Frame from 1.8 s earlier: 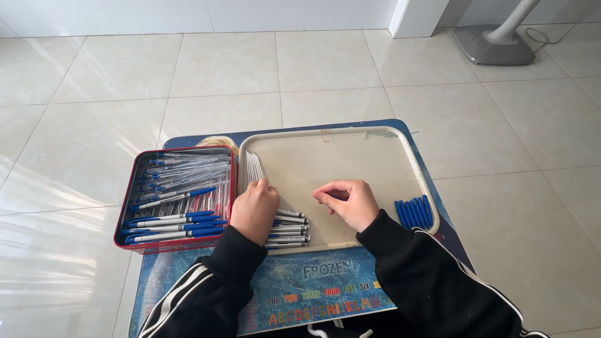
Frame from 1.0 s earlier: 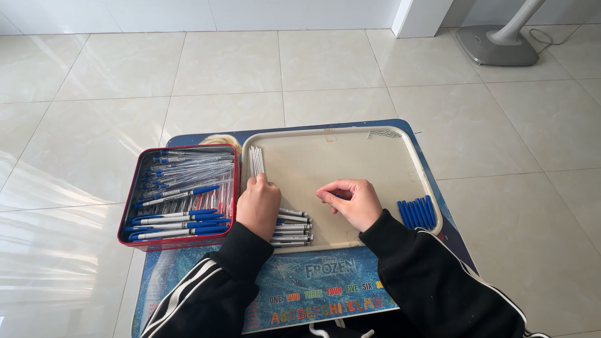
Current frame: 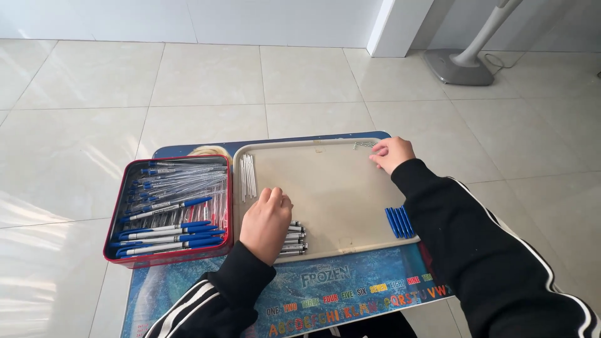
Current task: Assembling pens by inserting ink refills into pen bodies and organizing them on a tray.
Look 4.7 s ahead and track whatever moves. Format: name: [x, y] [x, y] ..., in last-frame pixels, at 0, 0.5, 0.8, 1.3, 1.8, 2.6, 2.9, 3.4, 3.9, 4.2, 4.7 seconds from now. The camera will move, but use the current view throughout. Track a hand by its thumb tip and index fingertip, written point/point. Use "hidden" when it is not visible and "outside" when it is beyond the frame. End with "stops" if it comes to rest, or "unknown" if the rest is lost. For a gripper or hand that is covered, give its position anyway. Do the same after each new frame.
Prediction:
blue pen grip section: [361, 199] [380, 201] [391, 202] [393, 210] hidden hidden hidden hidden hidden hidden hidden
white pen barrel: [150, 233] [150, 233] [150, 233] [150, 233] [180, 219] [236, 193] [295, 204] [294, 209] [295, 204] stops
blue pen grip section: [198, 229] [198, 229] [198, 229] [198, 229] [223, 214] [269, 186] [324, 206] [322, 210] [325, 202] stops
left hand: [287, 208]/[280, 201] [291, 208]/[283, 202] [292, 207]/[284, 203] [292, 206]/[284, 203] [184, 220]/[188, 218] [260, 198]/[265, 188] [308, 209]/[304, 205] [307, 213]/[298, 214] [304, 205]/[299, 203] stops
right hand: [375, 159]/[374, 151] [373, 181]/[370, 182] [375, 200]/[377, 203] [378, 207]/[381, 209] [368, 207]/[367, 210] [340, 198]/[339, 202] [317, 209]/[305, 203] [314, 211]/[305, 206] [316, 204]/[311, 197] stops

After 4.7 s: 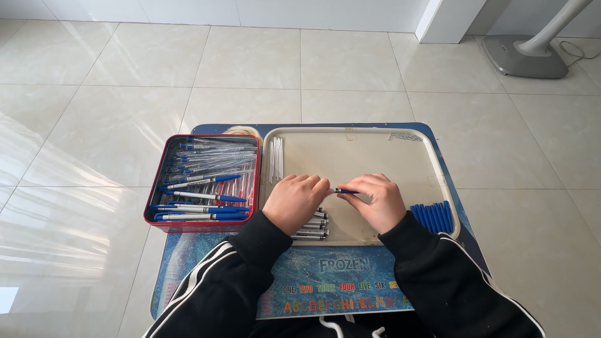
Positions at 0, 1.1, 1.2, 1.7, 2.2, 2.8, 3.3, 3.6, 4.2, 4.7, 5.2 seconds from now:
white pen barrel: [319, 190] [318, 188] [318, 188] [286, 184] [299, 203] [305, 199] stops
blue pen grip section: [349, 192] [350, 188] [349, 188] [371, 181] [366, 186] [364, 193] [369, 190] [368, 190] [366, 192] [384, 184] [430, 149]
white ink refill: hidden hidden hidden [344, 171] [338, 175] [332, 189] [294, 156] [291, 159] [287, 155] [281, 147] [281, 147]
left hand: [328, 192]/[324, 190] [321, 192]/[322, 189] [322, 192]/[320, 189] [296, 184]/[293, 184] [311, 231]/[310, 227] [321, 193]/[326, 187] [290, 175]/[294, 175] [291, 189]/[292, 189] [289, 189]/[290, 183] [290, 176]/[290, 162] [304, 176]/[300, 172]
right hand: [342, 193]/[337, 186] [343, 190]/[339, 184] [341, 190]/[332, 177] [357, 177]/[354, 177] [351, 181]/[348, 182] [342, 191]/[337, 190] [347, 184]/[342, 181] [345, 185]/[341, 184] [344, 186]/[339, 185] [363, 178]/[359, 174] [419, 150]/[417, 145]

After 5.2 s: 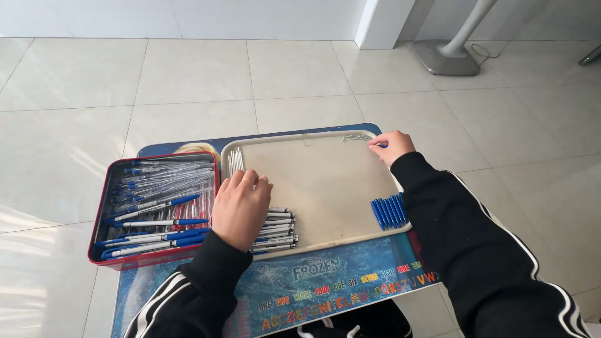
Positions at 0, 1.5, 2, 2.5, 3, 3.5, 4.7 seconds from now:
blue pen grip section: [382, 146] [383, 201] [368, 222] [368, 222] [368, 222] [368, 222] hidden
white pen barrel: [143, 223] hidden hidden [155, 207] [232, 211] [276, 208] [281, 199]
blue pen grip section: [192, 222] [192, 222] [192, 222] [196, 188] [269, 195] [307, 197] [308, 195]
left hand: [269, 185]/[264, 182] [252, 182]/[247, 182] [170, 224]/[173, 215] [172, 205]/[176, 203] [245, 210]/[244, 209] [282, 208]/[280, 206] [297, 206]/[289, 191]
right hand: [373, 148]/[370, 142] [364, 200]/[368, 195] unknown

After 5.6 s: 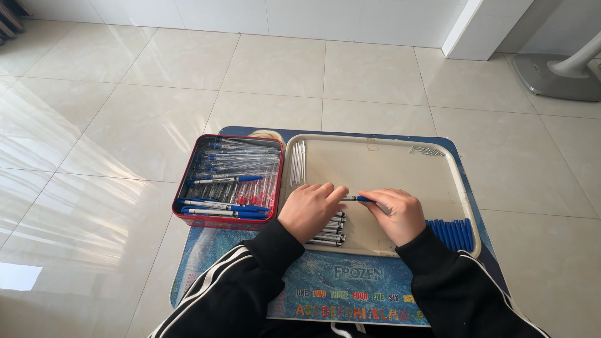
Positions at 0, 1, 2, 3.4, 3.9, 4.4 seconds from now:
white pen barrel: [338, 198] [338, 198] [321, 203] [327, 200] stops
blue pen grip section: [367, 199] [368, 199] [394, 191] [391, 199] [395, 198] [397, 195]
white ink refill: hidden hidden [365, 177] [353, 182] [316, 171] [309, 159]
left hand: [341, 203]/[342, 196] [346, 205]/[341, 196] [327, 221]/[325, 220] [338, 172]/[340, 171] [316, 194]/[321, 188] [307, 188]/[308, 180]
right hand: [363, 200]/[357, 193] [363, 200]/[357, 192] [379, 186]/[374, 184] [368, 194]/[366, 191] [372, 192]/[370, 189] [376, 190]/[375, 187]

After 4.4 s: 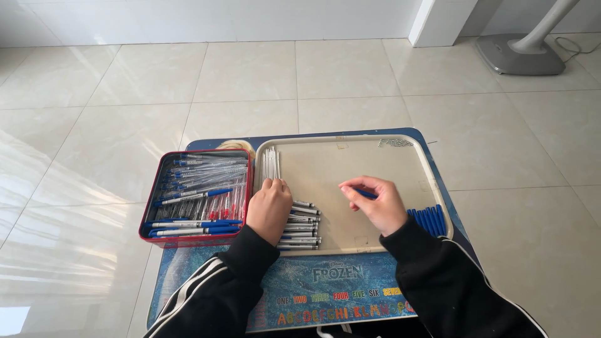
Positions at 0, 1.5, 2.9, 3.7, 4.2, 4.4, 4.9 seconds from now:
blue pen grip section: [364, 192] [422, 200] [419, 206] stops
white pen barrel: [181, 198] [181, 198] [195, 194] [308, 202] stops
blue pen grip section: [219, 192] [219, 192] [228, 180] [334, 200] stops
left hand: [280, 195]/[280, 187] [300, 198]/[294, 194] [206, 195]/[206, 192] [314, 207]/[312, 197] [314, 207]/[311, 200] [318, 207]/[312, 195] [313, 207]/[310, 202]
right hand: [343, 190]/[343, 187] [413, 204]/[409, 197] [339, 219]/[333, 218] [328, 202]/[325, 197] [329, 203]/[325, 198] stops

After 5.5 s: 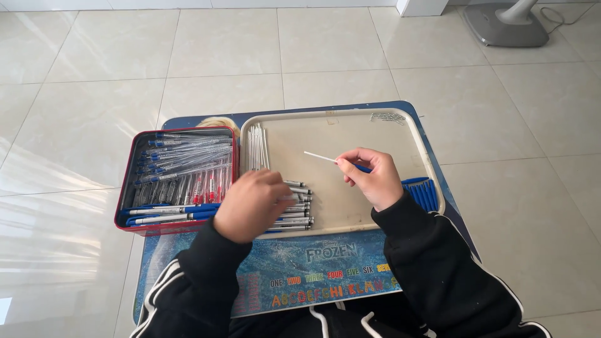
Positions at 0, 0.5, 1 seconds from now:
blue pen grip section: [360, 167] [350, 177] [358, 167]
white ink refill: [321, 157] [309, 176] [272, 143]
left hand: [290, 198]/[287, 199] [297, 191]/[290, 165] [262, 160]/[269, 157]
right hand: [339, 163]/[336, 162] [327, 178]/[324, 178] [335, 167]/[330, 168]

